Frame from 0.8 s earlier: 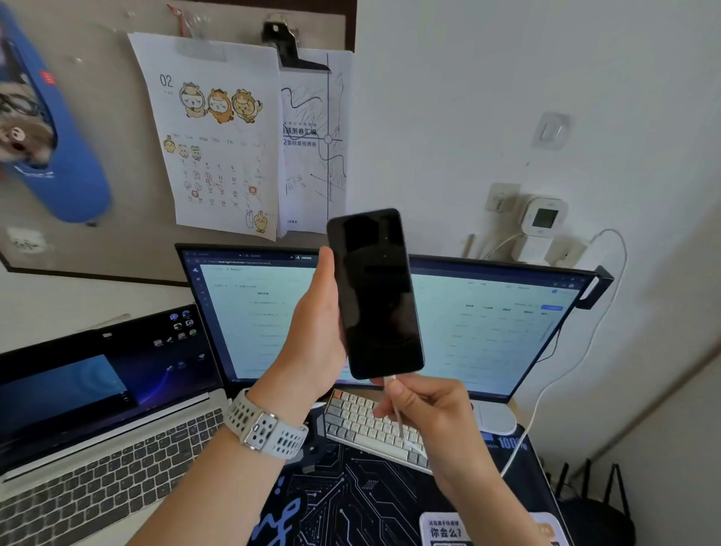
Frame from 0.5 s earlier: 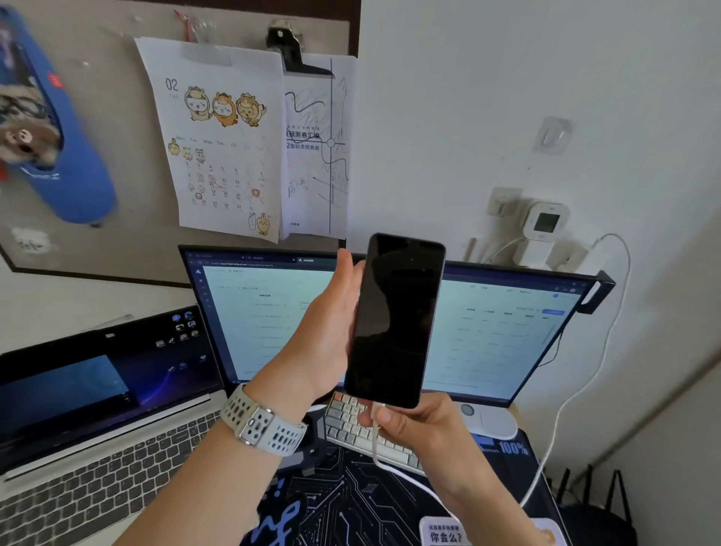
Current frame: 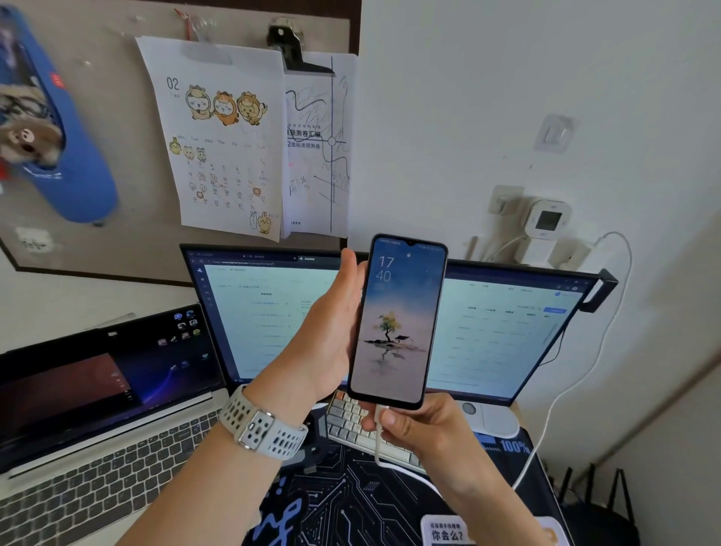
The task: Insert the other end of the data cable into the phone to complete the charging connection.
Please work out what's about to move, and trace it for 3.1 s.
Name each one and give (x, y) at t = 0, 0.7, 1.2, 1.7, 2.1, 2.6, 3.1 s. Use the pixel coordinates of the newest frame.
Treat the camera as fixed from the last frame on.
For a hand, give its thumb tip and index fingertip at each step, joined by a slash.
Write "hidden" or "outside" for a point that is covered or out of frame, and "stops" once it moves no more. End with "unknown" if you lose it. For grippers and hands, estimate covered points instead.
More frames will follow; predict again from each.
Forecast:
black smartphone: (398, 322) (397, 324) (396, 324) (392, 327) (384, 337) (381, 390) (353, 499)
white charging cable: (537, 448) (541, 453) (540, 452) (536, 454) (537, 463) (522, 480) (521, 516)
left hand: (355, 250)/(405, 253) (353, 255)/(404, 258) (354, 252)/(406, 258) (350, 259)/(402, 265) (348, 274)/(394, 285) (352, 333)/(390, 349) (337, 443)/(342, 456)
right hand: (377, 409)/(360, 405) (379, 409)/(365, 408) (380, 411)/(366, 407) (373, 413)/(362, 410) (370, 418)/(359, 424) (365, 478)/(355, 461) outside

